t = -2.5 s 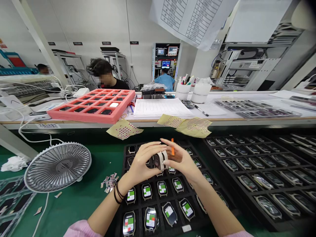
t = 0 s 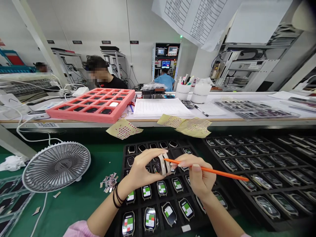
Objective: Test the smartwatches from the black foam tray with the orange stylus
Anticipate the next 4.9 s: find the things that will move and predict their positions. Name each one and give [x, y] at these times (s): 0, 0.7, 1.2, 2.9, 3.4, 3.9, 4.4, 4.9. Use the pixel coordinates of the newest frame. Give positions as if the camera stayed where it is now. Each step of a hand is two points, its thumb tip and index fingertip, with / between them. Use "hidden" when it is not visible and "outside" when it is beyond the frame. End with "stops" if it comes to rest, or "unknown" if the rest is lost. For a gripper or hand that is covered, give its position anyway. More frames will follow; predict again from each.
orange stylus: [206, 169] [208, 172] [210, 172] [214, 182] [218, 183] [222, 184] [180, 158] [183, 156]
silver smartwatch body: [160, 165] [160, 166] [160, 166] [161, 167] [161, 169] [160, 165] [156, 157] [156, 157]
silver smartwatch body: [167, 164] [168, 165] [168, 165] [168, 166] [169, 168] [168, 163] [165, 157] [164, 157]
left hand: [167, 172]/[168, 154] [167, 171]/[168, 155] [167, 172]/[169, 155] [170, 175]/[171, 157] [170, 175]/[170, 157] [168, 169]/[167, 153] [167, 167]/[164, 145] [165, 163]/[164, 148]
right hand: [193, 165]/[180, 167] [195, 167]/[181, 170] [195, 168]/[182, 170] [197, 175]/[183, 178] unknown

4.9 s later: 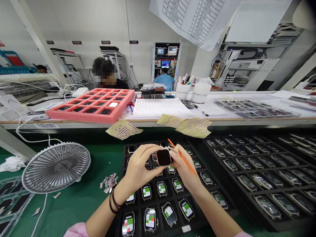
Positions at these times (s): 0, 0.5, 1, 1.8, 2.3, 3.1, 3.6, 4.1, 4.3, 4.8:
orange stylus: [182, 157] [186, 157] [178, 146] [184, 149] [194, 147] [193, 150] [194, 149] [189, 155] [186, 158] [187, 162]
silver smartwatch body: [156, 157] [147, 145] [167, 151] [166, 156] stops
silver smartwatch body: [164, 157] [170, 153] [173, 149] [176, 153] stops
silver smartwatch body: hidden hidden hidden hidden [132, 171] [131, 173] [132, 172] [148, 160] [157, 161] [158, 168]
silver smartwatch body: hidden hidden hidden hidden hidden [187, 153] [189, 151] [179, 156] [177, 160] [176, 166]
left hand: [165, 163]/[163, 149] [150, 150]/[143, 138] [169, 157]/[166, 150] [160, 187]/[166, 184] unknown
right hand: [170, 152]/[178, 159] [175, 150]/[182, 158] [173, 146]/[178, 148] [181, 151]/[177, 147] [191, 151]/[187, 147] [189, 148]/[185, 150] [190, 147]/[187, 148] [182, 156]/[178, 150] [179, 162]/[176, 154] [179, 161]/[174, 160]

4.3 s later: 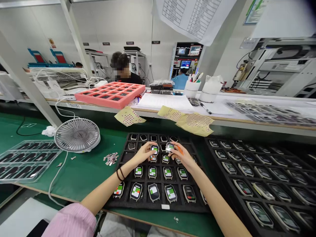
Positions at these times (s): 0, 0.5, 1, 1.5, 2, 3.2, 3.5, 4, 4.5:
silver smartwatch body: [155, 149] [154, 156] [156, 158] stops
left hand: [158, 149]/[158, 145] [156, 152]/[156, 149] [155, 151]/[157, 149] [155, 151]/[157, 149] [155, 151]/[157, 149] [157, 156]/[157, 149] [155, 153]/[156, 148] [153, 150]/[156, 150] [156, 155]/[156, 149]

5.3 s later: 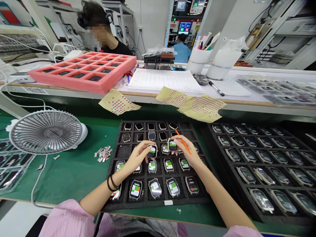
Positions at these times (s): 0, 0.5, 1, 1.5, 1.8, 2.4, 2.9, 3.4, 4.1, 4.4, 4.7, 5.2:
orange stylus: [183, 142] [181, 142] [182, 142] [184, 141] [182, 141] [182, 141] [184, 141] [181, 140] [185, 138] [181, 140] [167, 147] [164, 149]
silver smartwatch body: [172, 145] [171, 142] [173, 143] [176, 145] [174, 142] [172, 142] [176, 142] [171, 139] [174, 140] [170, 142] [159, 147] [156, 153]
left hand: [152, 147]/[155, 145] [156, 151]/[155, 142] [155, 152]/[155, 146] [154, 147]/[152, 148] [152, 147]/[153, 140] [153, 147]/[153, 142] [152, 147]/[153, 142] [153, 150]/[152, 138] [150, 146]/[153, 140] [151, 147]/[153, 143] [154, 154]/[154, 140] [153, 158]/[157, 147]
right hand: [175, 141]/[172, 140] [170, 146]/[171, 138] [172, 144]/[172, 138] [174, 141]/[174, 140] [170, 146]/[172, 137] [172, 144]/[172, 136] [172, 143]/[175, 138] [173, 144]/[172, 134] [178, 138]/[175, 133] [173, 139]/[170, 135] [160, 142]/[158, 140] [155, 153]/[152, 142]

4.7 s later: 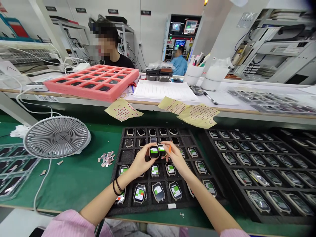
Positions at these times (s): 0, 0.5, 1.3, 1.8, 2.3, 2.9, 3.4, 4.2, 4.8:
orange stylus: [169, 150] [166, 152] [167, 157] [180, 155] [182, 159] [182, 159] [182, 155] [174, 154] [176, 154]
silver smartwatch body: [154, 151] [153, 157] [153, 158] [152, 154] [153, 155] [153, 156] [153, 155] [154, 153] [149, 145]
silver smartwatch body: [162, 151] [159, 156] [159, 157] [157, 153] [158, 154] [158, 155] [159, 154] [160, 150] [165, 150]
left hand: [157, 157]/[157, 144] [157, 161]/[160, 150] [158, 162]/[162, 151] [158, 160]/[158, 146] [158, 161]/[158, 147] [158, 161]/[158, 148] [158, 160]/[158, 148] [158, 158]/[161, 155] [153, 151]/[149, 140]
right hand: [163, 145]/[160, 144] [158, 155]/[155, 146] [158, 161]/[155, 151] [177, 150]/[166, 145] [182, 151]/[166, 158] [181, 150]/[165, 159] [178, 149]/[168, 154] [161, 153]/[172, 155] [166, 147]/[173, 154]

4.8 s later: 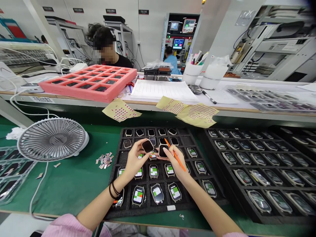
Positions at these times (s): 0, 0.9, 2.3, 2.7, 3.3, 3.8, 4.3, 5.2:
orange stylus: [175, 155] [197, 140] [154, 154] [155, 154] [164, 148] [163, 148] [166, 151] [165, 150]
silver smartwatch body: [147, 146] [178, 139] [126, 156] [127, 157] hidden hidden hidden hidden
silver smartwatch body: [163, 151] [191, 143] [187, 141] stops
silver smartwatch body: [141, 155] [141, 155] [141, 155] [141, 155] [140, 155] [141, 147] [145, 151] [144, 151]
silver smartwatch body: [153, 155] [153, 155] [150, 156] [150, 159] [154, 151] [153, 148] stops
left hand: [151, 152]/[147, 141] [179, 146]/[181, 136] [128, 159]/[129, 151] [125, 161]/[130, 152] [137, 160]/[143, 153] [145, 153]/[142, 143] [145, 150]/[148, 143] [144, 149]/[147, 143]
right hand: [165, 148]/[172, 155] [189, 141]/[195, 142] [150, 150]/[147, 152] [150, 150]/[147, 153] [156, 144]/[153, 144] [153, 149]/[152, 141] [157, 147]/[154, 143] [156, 147]/[153, 142]

